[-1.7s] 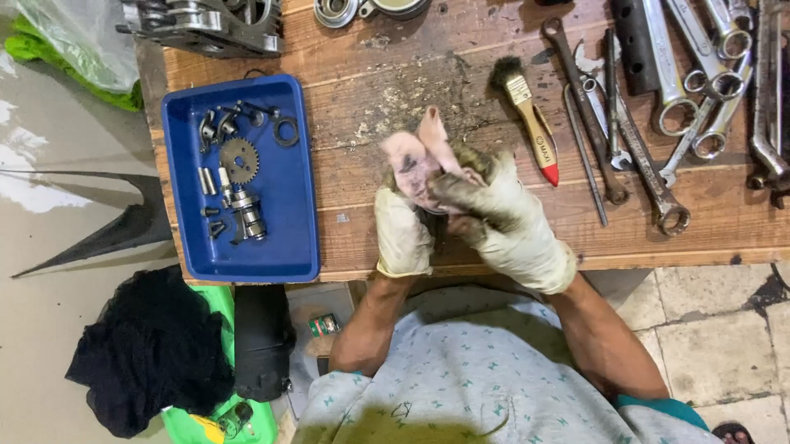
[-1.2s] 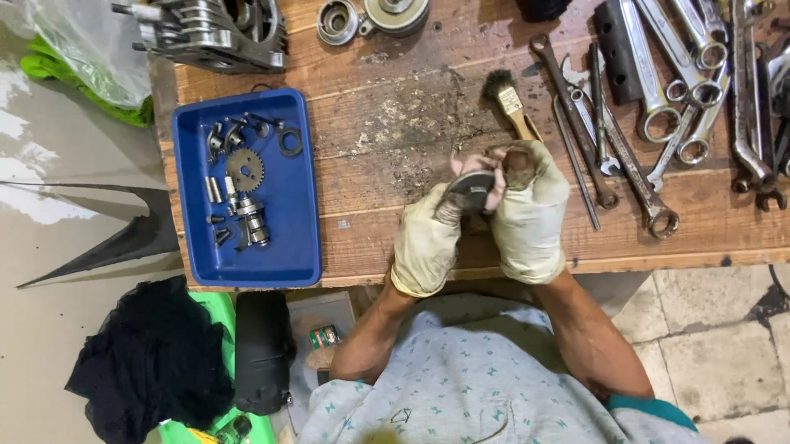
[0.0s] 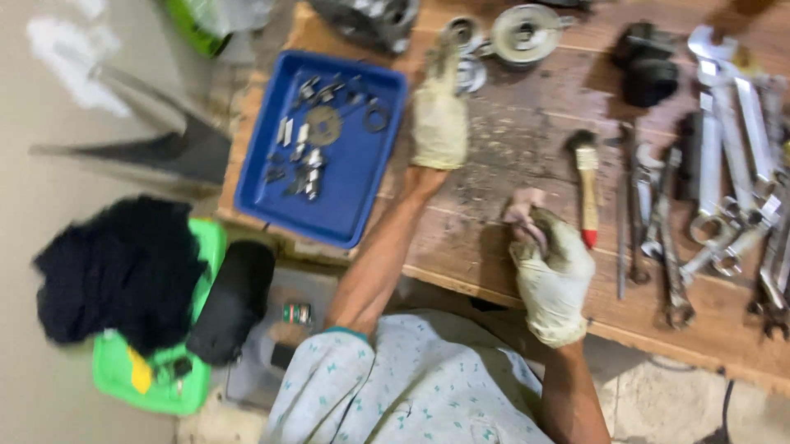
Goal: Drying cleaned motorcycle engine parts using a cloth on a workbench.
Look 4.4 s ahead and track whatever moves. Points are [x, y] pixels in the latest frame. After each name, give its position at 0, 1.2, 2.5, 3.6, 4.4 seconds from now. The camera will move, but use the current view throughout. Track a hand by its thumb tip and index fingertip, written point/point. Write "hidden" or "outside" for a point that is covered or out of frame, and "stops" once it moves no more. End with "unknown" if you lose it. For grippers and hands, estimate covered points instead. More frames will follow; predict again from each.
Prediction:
pink cloth rag: [526, 216] [488, 226] [495, 224] [536, 241] [590, 208]
engine valve: [372, 99] [372, 99] [531, 221] [551, 233] [537, 237]
left hand: [465, 109]/[453, 55] [335, 143]/[305, 112] [477, 220]/[468, 189] [525, 248]/[525, 250] [523, 256]/[537, 261]
right hand: [518, 235]/[534, 214] [501, 238]/[510, 222] [474, 204]/[485, 217] [538, 239]/[535, 216] [585, 189]/[583, 188]

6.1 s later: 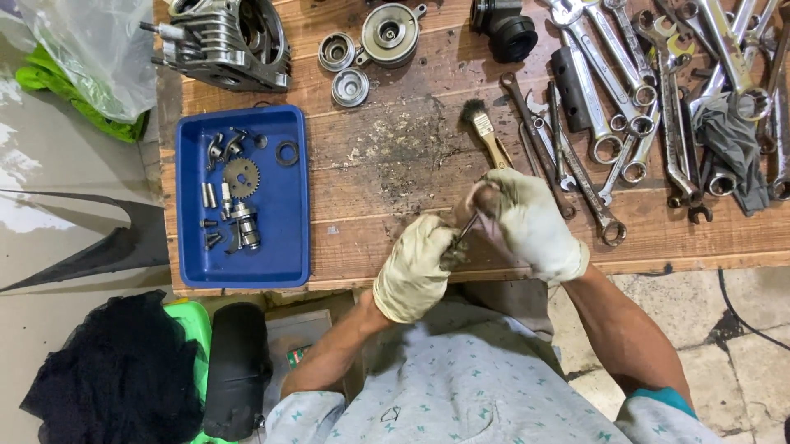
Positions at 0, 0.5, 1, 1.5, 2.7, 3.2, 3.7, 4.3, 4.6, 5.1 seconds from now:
pink cloth rag: [481, 210] [447, 200] [451, 189] [459, 196] [431, 176] [451, 171] [449, 185] [448, 191] stops
engine valve: [468, 226] [463, 185] [430, 189] [445, 191] [425, 192] [388, 114] [422, 77] [322, 42] [330, 54] [327, 65]
left hand: [459, 244]/[459, 231] [464, 217]/[455, 213] [445, 194]/[434, 175] [436, 173]/[426, 169] [405, 177]/[396, 181] [365, 112]/[360, 112] [384, 81]/[378, 87] [298, 40]/[296, 32] [326, 63]/[323, 53] [365, 108]/[351, 83]
right hand: [457, 190]/[467, 214] [449, 202]/[451, 190] [454, 187]/[445, 184] [459, 172]/[455, 189] [444, 183]/[449, 179] [460, 182]/[471, 171] [457, 196]/[467, 183] [459, 199]/[456, 185] stops

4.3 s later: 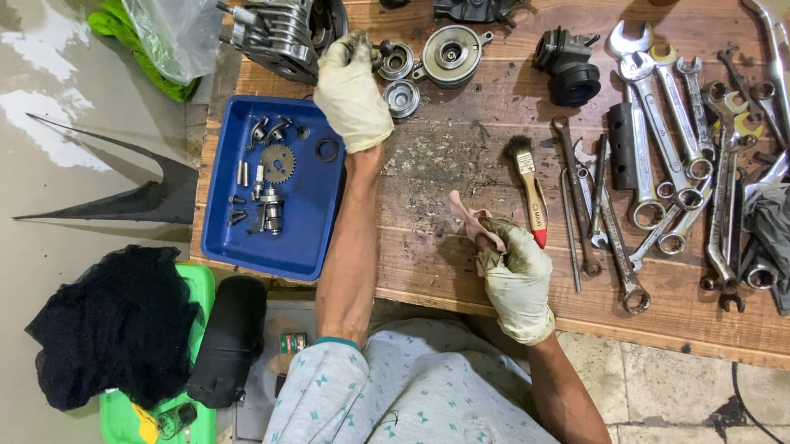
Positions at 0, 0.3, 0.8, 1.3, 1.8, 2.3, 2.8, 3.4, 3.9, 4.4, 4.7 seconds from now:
pink cloth rag: [475, 226] [475, 224] [471, 223] [468, 227] [457, 227] [465, 226] stops
engine valve: [384, 52] [388, 63] [382, 73] [382, 73] [382, 73] [382, 73] [383, 67] [385, 59] stops
engine valve: [302, 132] [302, 132] [302, 132] [302, 132] [294, 131] [357, 104] hidden hidden hidden hidden hidden
left hand: [361, 47]/[361, 40] [383, 72]/[382, 62] [411, 126]/[403, 98] [279, 145]/[262, 133] [268, 114]/[265, 120] [325, 60]/[333, 51] [372, 82]/[377, 82] [375, 84]/[379, 89] [368, 82]/[366, 65] [367, 71]/[370, 69] [368, 62]/[372, 67]
right hand: [484, 236]/[485, 221] [479, 241]/[481, 220] [478, 237]/[484, 224] [478, 241]/[482, 229] [468, 243]/[451, 226] [476, 238]/[469, 231] [480, 243]/[475, 226] [474, 240]/[476, 231] [477, 241]/[474, 225] stops

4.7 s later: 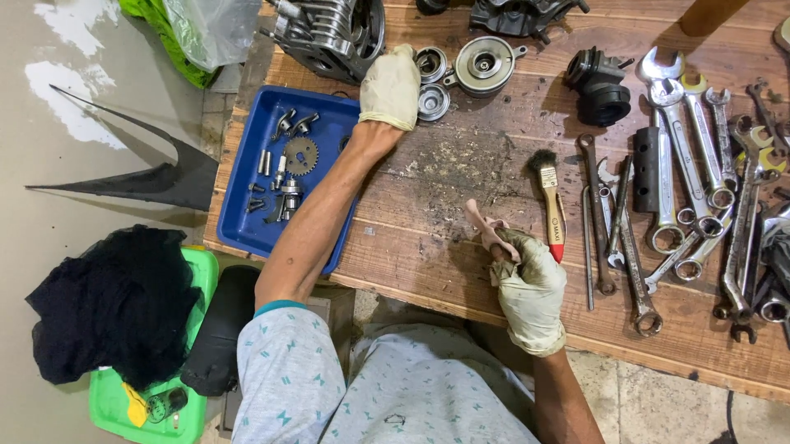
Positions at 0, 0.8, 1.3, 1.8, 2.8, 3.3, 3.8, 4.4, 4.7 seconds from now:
pink cloth rag: [490, 232] [495, 205] [519, 217] [514, 198] [523, 214] [506, 236] [506, 202] [481, 246] [486, 226]
engine valve: hidden hidden [482, 238] [500, 245] [500, 245] hidden hidden hidden [495, 249]
left hand: [405, 64]/[408, 70] [482, 181]/[477, 170] [473, 236]/[478, 229] [505, 248]/[508, 252] [505, 255]/[499, 274] [500, 260]/[497, 277] [499, 254]/[503, 276] [488, 253]/[485, 256] [492, 247]/[491, 244]
right hand: [498, 247]/[498, 232] [486, 227]/[505, 211] [510, 214]/[516, 225] [533, 232]/[519, 221] [528, 224]/[525, 224] [517, 215]/[506, 229] [508, 227]/[512, 226] [491, 251]/[501, 250] [502, 208]/[500, 229]

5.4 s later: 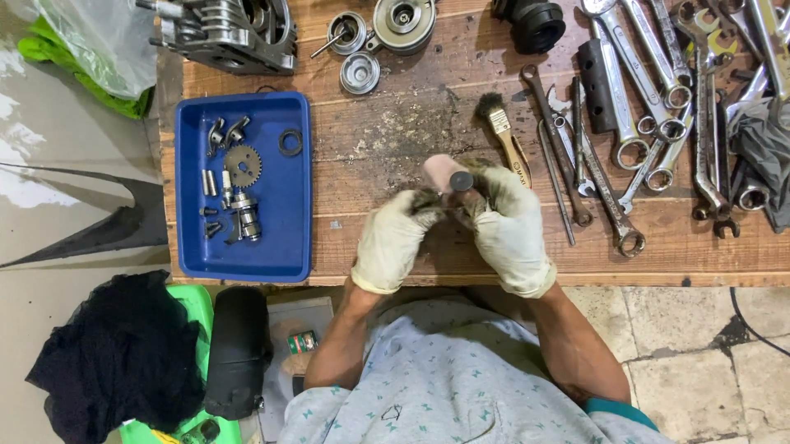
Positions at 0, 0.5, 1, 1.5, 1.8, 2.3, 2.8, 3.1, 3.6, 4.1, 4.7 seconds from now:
pink cloth rag: [444, 175] [464, 166] [454, 169] [443, 181] [459, 185] [450, 192] [481, 164] [455, 168] [491, 156] [448, 200] [443, 208]
engine valve: [459, 183] [446, 191] [439, 197] [459, 200] [490, 175] [469, 185] [466, 195] [461, 182] [438, 205] [356, 17] [362, 18]
left hand: [446, 208]/[438, 187] [456, 203]/[447, 169] [411, 207]/[397, 182] [436, 210]/[424, 193] [448, 207]/[437, 198] [437, 201]/[428, 195] [452, 245]/[447, 205] [450, 212]/[437, 194] [426, 198]/[427, 198] [335, 35]/[328, 22] [340, 9]/outside
right hand: [459, 184]/[459, 174] [471, 194]/[450, 186] [504, 191]/[483, 182] [432, 213]/[441, 194] [447, 207]/[459, 189] [444, 199]/[446, 187] [486, 138]/[480, 141] [449, 184]/[440, 154] [470, 185]/[470, 160] [446, 206]/[444, 191] [434, 219]/[441, 209]

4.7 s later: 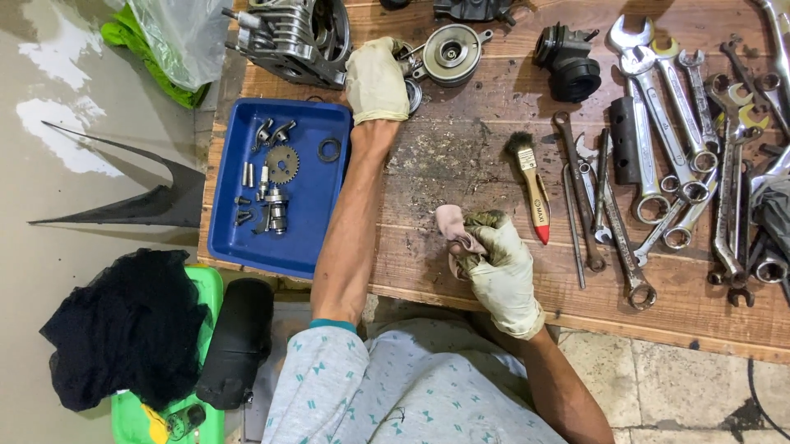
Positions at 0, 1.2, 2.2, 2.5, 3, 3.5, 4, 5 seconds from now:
pink cloth rag: [458, 234] [450, 228] [456, 230] [453, 231] [449, 216] [415, 241] [471, 237] [418, 219]
spark plug: [263, 180] [263, 180] [263, 180] [266, 178] [332, 222] [393, 238] [444, 251] [449, 254]
left hand: [393, 43]/[391, 21] [282, 285]/[296, 278] [265, 190]/[252, 189] [256, 184]/[251, 189] [334, 219]/[338, 214] [440, 251]/[446, 249] [435, 262]/[445, 250] [434, 253]/[447, 244]
right hand: [448, 243]/[456, 235] [469, 241]/[466, 243] [471, 247]/[476, 257] [468, 246]/[475, 259] [440, 228]/[439, 205] [458, 244]/[444, 240] [453, 240]/[450, 245] [442, 223]/[451, 255]

